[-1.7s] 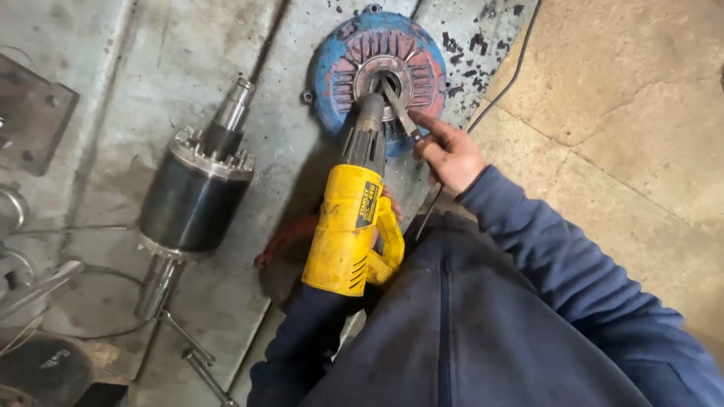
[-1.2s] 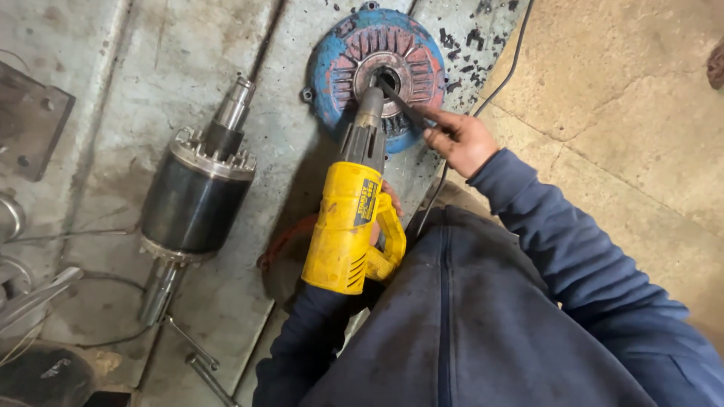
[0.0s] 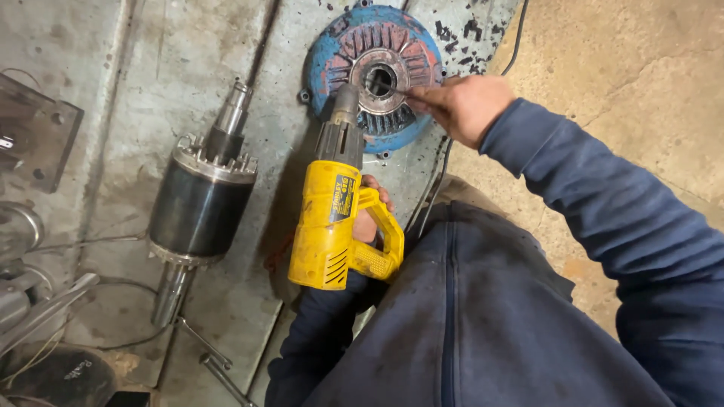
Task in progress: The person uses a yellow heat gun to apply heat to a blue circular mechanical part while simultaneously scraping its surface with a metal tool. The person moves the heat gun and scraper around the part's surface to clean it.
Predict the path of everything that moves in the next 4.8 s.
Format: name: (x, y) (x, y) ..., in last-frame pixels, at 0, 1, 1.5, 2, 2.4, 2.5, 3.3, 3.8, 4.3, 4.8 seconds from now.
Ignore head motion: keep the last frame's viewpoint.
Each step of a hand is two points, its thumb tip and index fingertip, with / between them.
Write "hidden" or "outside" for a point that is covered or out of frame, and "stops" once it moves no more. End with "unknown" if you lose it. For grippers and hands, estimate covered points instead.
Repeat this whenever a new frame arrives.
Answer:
yellow heat gun: (334, 201) (333, 206) (348, 206) (347, 216) (343, 214) (343, 215) (344, 215) (348, 215) (346, 214) (347, 203)
metal scraper knife with dark handle: (409, 95) (404, 85) (394, 105) (379, 100) (387, 95) (381, 104) (376, 91) (386, 108) (388, 107) (394, 99)
left hand: (337, 190)/(372, 187) (339, 197)/(371, 191) (355, 195)/(382, 193) (355, 208)/(378, 203) (350, 209)/(375, 199) (347, 212)/(375, 202) (349, 212)/(376, 204) (367, 209)/(380, 202) (353, 207)/(379, 200) (359, 201)/(388, 196)
right hand: (429, 105)/(414, 87) (430, 101)/(404, 81) (422, 111)/(402, 94) (408, 119)/(396, 101) (420, 114)/(400, 92) (416, 113)/(398, 95) (396, 112)/(403, 103) (419, 121)/(396, 95) (424, 112)/(395, 90) (435, 101)/(399, 85)

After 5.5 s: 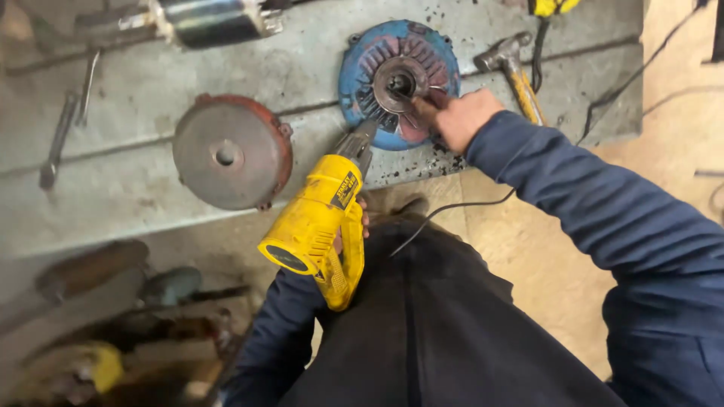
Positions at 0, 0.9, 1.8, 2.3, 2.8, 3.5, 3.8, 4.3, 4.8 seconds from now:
yellow heat gun: (324, 203) (439, 229) (471, 221) (485, 210) (496, 199) (503, 204) (506, 200) (501, 194) (496, 192)
metal scraper knife with dark handle: (409, 101) (424, 64) (429, 75) (424, 69) (410, 61) (406, 62) (423, 58) (425, 65) (432, 76)
left hand: (331, 203)/(356, 199) (430, 226)/(452, 205) (431, 236)/(463, 188) (441, 225)/(482, 181) (456, 223)/(466, 177) (465, 231)/(488, 181) (471, 229)/(480, 186) (475, 220)/(473, 191) (479, 221)/(479, 194)
right hand: (450, 114)/(419, 95) (467, 47)/(434, 60) (460, 39)/(425, 56) (450, 19)/(421, 55) (423, 6)/(409, 50) (418, 0)/(409, 51) outside/(418, 48) (451, 10)/(427, 55) (466, 50)/(435, 68)

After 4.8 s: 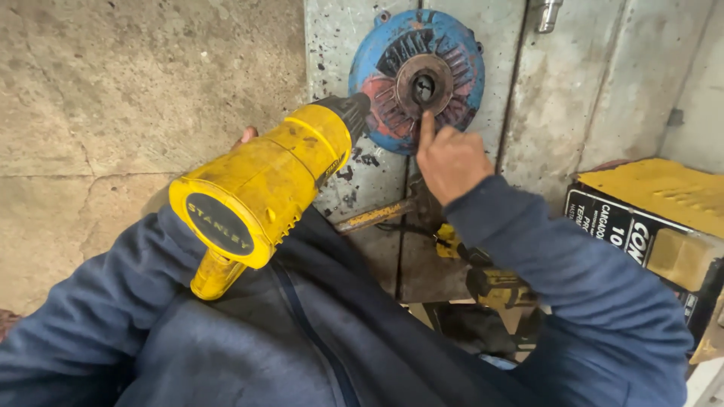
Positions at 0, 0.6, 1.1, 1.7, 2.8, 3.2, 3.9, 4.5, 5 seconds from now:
yellow heat gun: (275, 176) (270, 178) (275, 180) (281, 185) (213, 10) outside outside outside outside
metal scraper knife with dark handle: (424, 109) (438, 106) (430, 110) (426, 105) (394, 140) (339, 108) (393, 20) (423, 7) (448, 3)
left hand: (239, 152)/(274, 157) (238, 163)/(273, 170) (245, 152)/(281, 163) (278, 149)/(325, 177) outside outside outside outside outside
right hand: (440, 146)/(430, 114) (475, 139)/(449, 108) (469, 149)/(442, 117) (439, 148)/(431, 109) (375, 159)/(389, 162) (322, 112)/(338, 121) outside/(392, 12) outside outside

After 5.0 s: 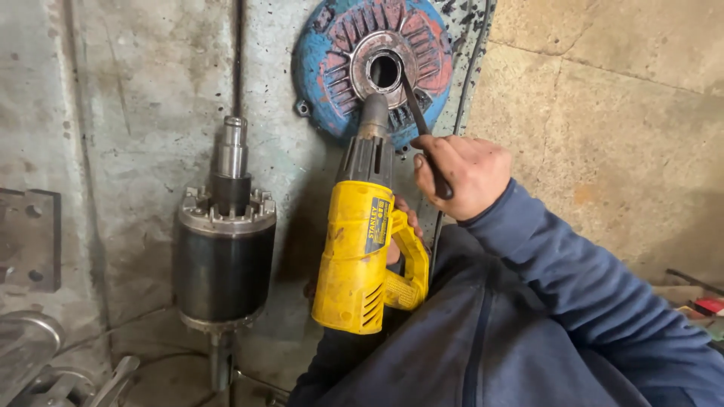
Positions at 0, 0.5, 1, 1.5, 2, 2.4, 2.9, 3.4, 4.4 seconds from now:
metal scraper knife with dark handle: (424, 133) (412, 128) (421, 128) (427, 112) (428, 116) (437, 94) (464, 46) (416, 82) hidden
left hand: (369, 209)/(403, 207) (365, 209)/(399, 205) (352, 213)/(394, 205) (360, 209)/(394, 209) (352, 212)/(394, 205) (347, 217)/(392, 204) (349, 219)/(392, 207) (362, 215)/(394, 214) (368, 212)/(397, 208)
right hand: (422, 157)/(418, 145) (412, 153)/(407, 144) (419, 149)/(415, 139) (442, 128)/(428, 123) (436, 138)/(425, 131) (457, 106)/(441, 100) (486, 54)/(476, 45) (461, 98)/(418, 91) (420, 99)/(420, 78)

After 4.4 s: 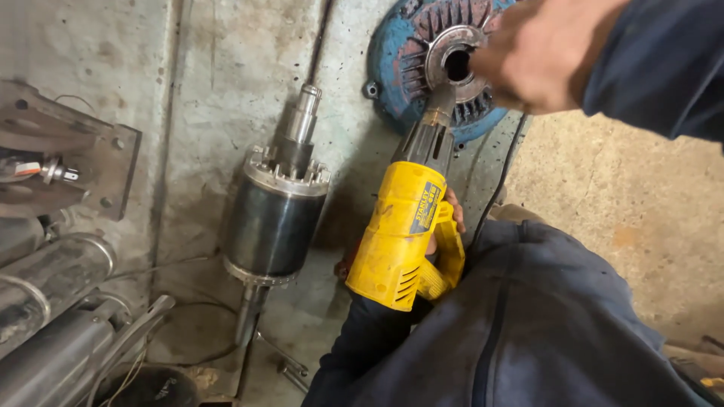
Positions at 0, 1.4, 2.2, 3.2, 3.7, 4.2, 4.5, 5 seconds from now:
metal scraper knife with dark handle: hidden (501, 67) (530, 96) (532, 87) (513, 104) (511, 103) (512, 108) (520, 97)
left hand: (420, 198)/(449, 200) (432, 218)/(452, 196) (421, 206)/(449, 197) (405, 195)/(448, 195) (410, 194)/(451, 196) (405, 197)/(448, 195) stops
right hand: (503, 88)/(507, 67) (491, 82)/(500, 61) (522, 120)/(521, 106) (556, 95)/(551, 100) (543, 103)/(541, 107) (533, 113)/(529, 114) (520, 125)/(524, 123) (530, 114)/(529, 113)

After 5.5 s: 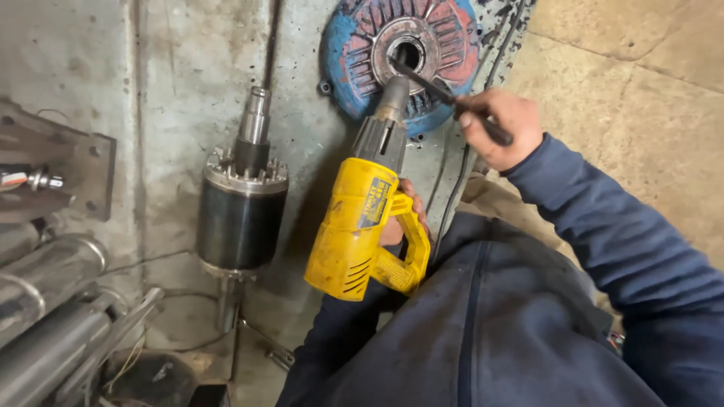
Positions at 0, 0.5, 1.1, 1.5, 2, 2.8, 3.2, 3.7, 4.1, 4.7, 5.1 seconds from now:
yellow heat gun: (361, 207) (394, 239) (574, 246) (555, 192) (591, 110) (599, 78) (610, 50) (636, 5) outside outside (597, 51)
metal scraper knife with dark handle: (451, 101) (478, 80) (502, 17) outside outside outside (372, 21) (358, 18) (363, 22) (365, 50) (325, 59)
left hand: (366, 191)/(408, 191) (398, 228)/(435, 209) (592, 240)/(572, 199) (511, 213)/(555, 146) (587, 109)/(560, 76) (628, 71)/(586, 42) (634, 84)/(589, 27) (615, 72)/outside (601, 70)/(579, 7) (598, 77)/(562, 17) (565, 116)/(545, 42)
right hand: (472, 105)/(476, 98) (504, 86)/(492, 71) (529, 41)/(513, 36) outside outside outside (336, 12)/(343, 39) outside/(349, 17) outside/(339, 20) (284, 42)/(330, 55) (280, 53)/(325, 63)

